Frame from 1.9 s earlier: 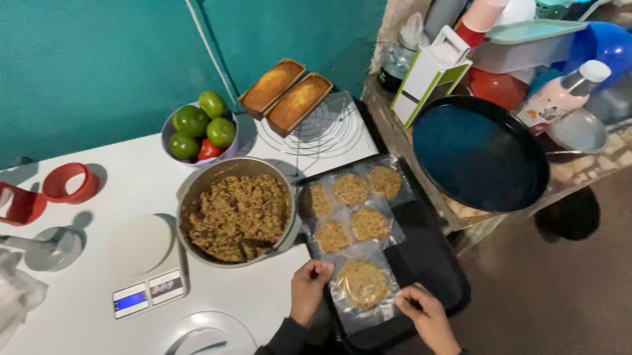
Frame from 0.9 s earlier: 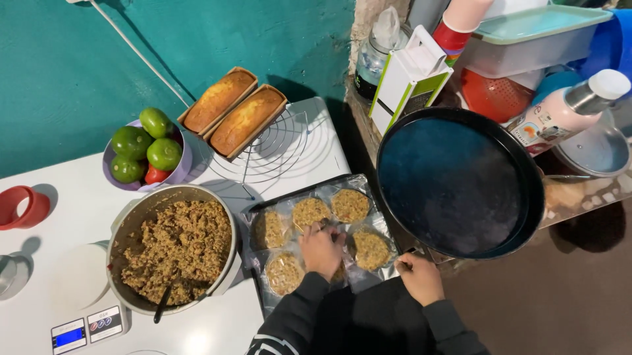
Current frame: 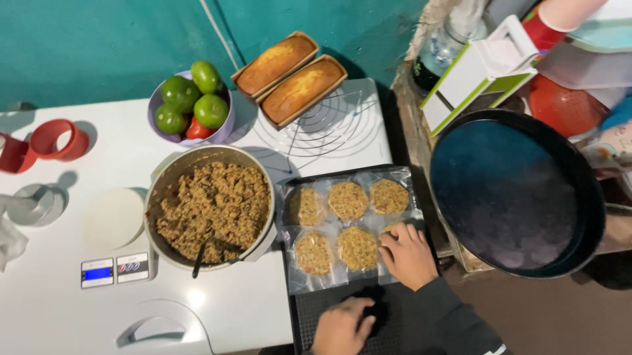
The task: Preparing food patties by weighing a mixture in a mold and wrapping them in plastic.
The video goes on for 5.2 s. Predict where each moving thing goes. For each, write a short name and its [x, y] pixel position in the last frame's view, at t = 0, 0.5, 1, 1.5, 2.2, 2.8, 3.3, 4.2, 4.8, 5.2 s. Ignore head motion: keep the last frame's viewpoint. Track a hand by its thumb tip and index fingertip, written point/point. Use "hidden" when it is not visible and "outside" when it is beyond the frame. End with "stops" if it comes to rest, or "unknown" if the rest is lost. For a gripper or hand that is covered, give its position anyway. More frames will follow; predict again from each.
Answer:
clear plastic sheet: hidden hidden hidden hidden hidden hidden hidden outside [89, 305] [100, 253]
left hand: [371, 319]/[370, 303] [402, 287]/[383, 256] [395, 324]/[384, 294] [340, 343]/[335, 320] [191, 345]/[194, 321] [2, 222]/outside outside outside [34, 326]/[42, 317] [62, 263]/[64, 250]
right hand: [381, 248]/[384, 240] [398, 243]/[388, 238] [391, 259]/[384, 240] [397, 275]/[399, 258] [232, 342]/[231, 332] [145, 308]/[148, 299] [176, 293]/[177, 285] [151, 308]/[156, 294] [97, 319]/[130, 260] [124, 255]/[138, 240]

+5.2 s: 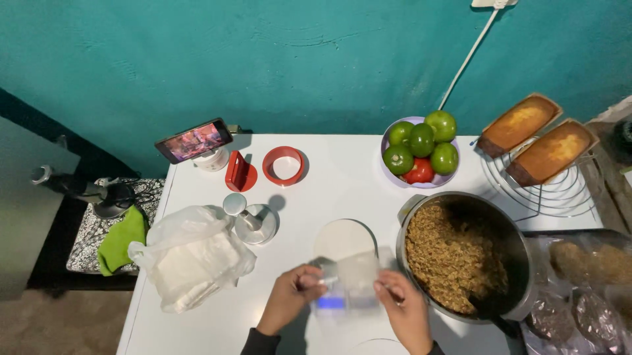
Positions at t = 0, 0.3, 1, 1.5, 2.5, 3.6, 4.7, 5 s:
clear plastic sheet: [348, 284] [348, 255] stops
red ring mold: [283, 166] [283, 166] [283, 166] [283, 166] [286, 170] [346, 248] stops
black-handled metal spoon: [488, 314] [488, 314] [488, 314] [488, 314] [488, 314] [488, 314] [485, 262] [445, 260]
left hand: [323, 290]/[321, 277] [329, 246]/[325, 241] [329, 234]/[315, 227] [326, 260]/[310, 245] [292, 191]/[294, 175] [332, 281]/[329, 262] [395, 323]/[392, 289] [419, 314]/[396, 273]
right hand: [375, 290]/[379, 275] [366, 296]/[378, 267] [369, 312]/[384, 281] [363, 298]/[381, 263] [387, 310]/[406, 281] [378, 327]/[370, 302] [483, 271]/[489, 264] [446, 265]/[449, 265]

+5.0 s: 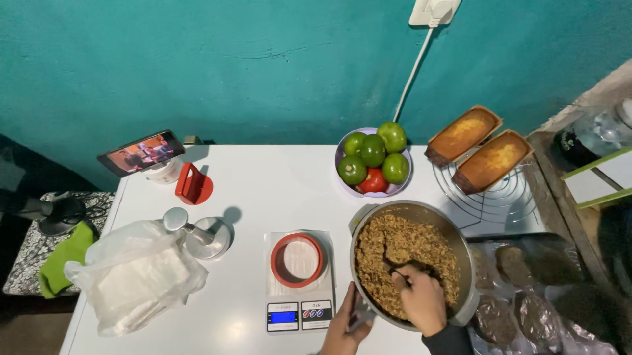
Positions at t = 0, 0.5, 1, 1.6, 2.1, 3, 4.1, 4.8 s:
black-handled metal spoon: [394, 269] [396, 257] [399, 285] [408, 278] [420, 285] [329, 278] [405, 257] [392, 262]
portion of brown patty mixture: hidden hidden hidden hidden [406, 253] [307, 250] [294, 260] [294, 260]
left hand: [370, 324]/[350, 283] [368, 323]/[350, 286] [370, 335]/[357, 294] [350, 335]/[355, 319] [216, 291]/[209, 277] [305, 294]/[270, 238] [306, 289]/[260, 243] [288, 302]/[245, 263]
right hand: [396, 274]/[400, 273] [404, 260]/[399, 263] [407, 296]/[412, 292] [416, 295]/[413, 290] [428, 299]/[427, 294] [342, 291]/[341, 284] [404, 262]/[412, 260] [403, 273]/[403, 273]

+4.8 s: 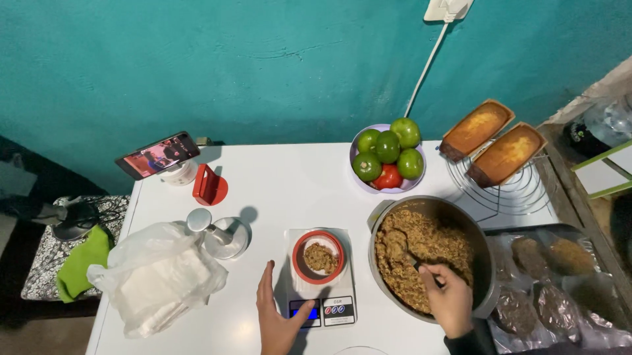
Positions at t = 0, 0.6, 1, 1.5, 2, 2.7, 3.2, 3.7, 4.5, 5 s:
black-handled metal spoon: [413, 259] [412, 269] [431, 272] [434, 270] [352, 273] [336, 280] [331, 275] [337, 267] [334, 262] [335, 269]
left hand: [313, 301]/[268, 264] [307, 304]/[263, 268] [304, 306]/[262, 271] [283, 307]/[259, 273] [333, 288]/[287, 241] [334, 281]/[284, 236] stops
right hand: [424, 269]/[423, 270] [427, 276]/[428, 282] [441, 279]/[438, 282] [447, 280]/[445, 282] [368, 287]/[365, 283] [344, 293]/[343, 281] [339, 287]/[339, 279] [343, 272]/[343, 264] stops

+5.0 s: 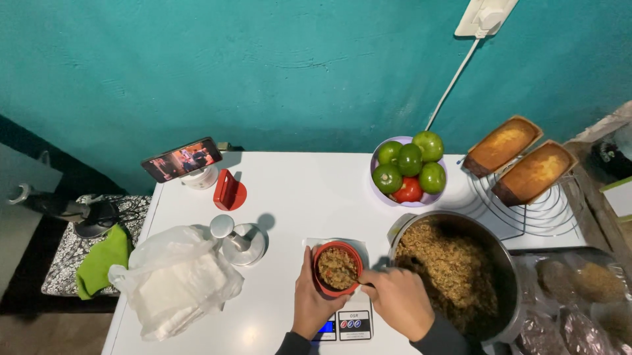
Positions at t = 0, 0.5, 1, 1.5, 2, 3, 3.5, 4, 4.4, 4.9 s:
black-handled metal spoon: [355, 281] [355, 273] [497, 293] [504, 295] [499, 313] [356, 276] [352, 259] [353, 253] [360, 277] [354, 280]
left hand: [351, 295]/[304, 245] [352, 297]/[306, 246] [260, 309]/[238, 289] [227, 348]/[231, 334] [251, 333]/[254, 322] [347, 295]/[310, 241] stops
right hand: [363, 283]/[362, 275] [363, 280]/[362, 272] [519, 317]/[520, 317] [522, 318]/[525, 315] [513, 331]/[520, 319] [368, 274]/[362, 267] [361, 250]/[358, 253] [364, 255]/[359, 248] [367, 296]/[372, 285] [375, 289]/[369, 279]

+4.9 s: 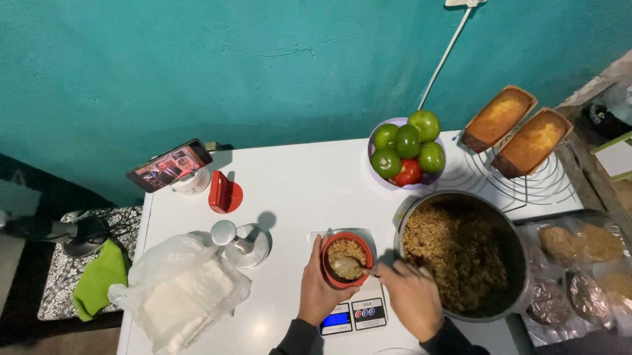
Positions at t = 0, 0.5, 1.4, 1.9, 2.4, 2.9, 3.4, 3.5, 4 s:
black-handled metal spoon: [365, 271] [370, 268] [368, 278] [368, 279] [466, 310] [476, 292] [387, 247] [374, 247] [362, 254]
left hand: [361, 288]/[318, 235] [360, 289]/[318, 234] [360, 290]/[319, 235] [361, 295]/[316, 233] [276, 298]/[246, 274] [289, 296]/[259, 271] [352, 296]/[306, 242] [359, 297]/[313, 239] [360, 290]/[320, 233]
right hand: [388, 278]/[380, 268] [388, 294]/[382, 272] [379, 300]/[364, 274] [383, 293]/[377, 285] [470, 338]/[476, 332] [482, 316]/[478, 320] [408, 256]/[406, 246] [392, 248]/[389, 239] [371, 251]/[368, 250]

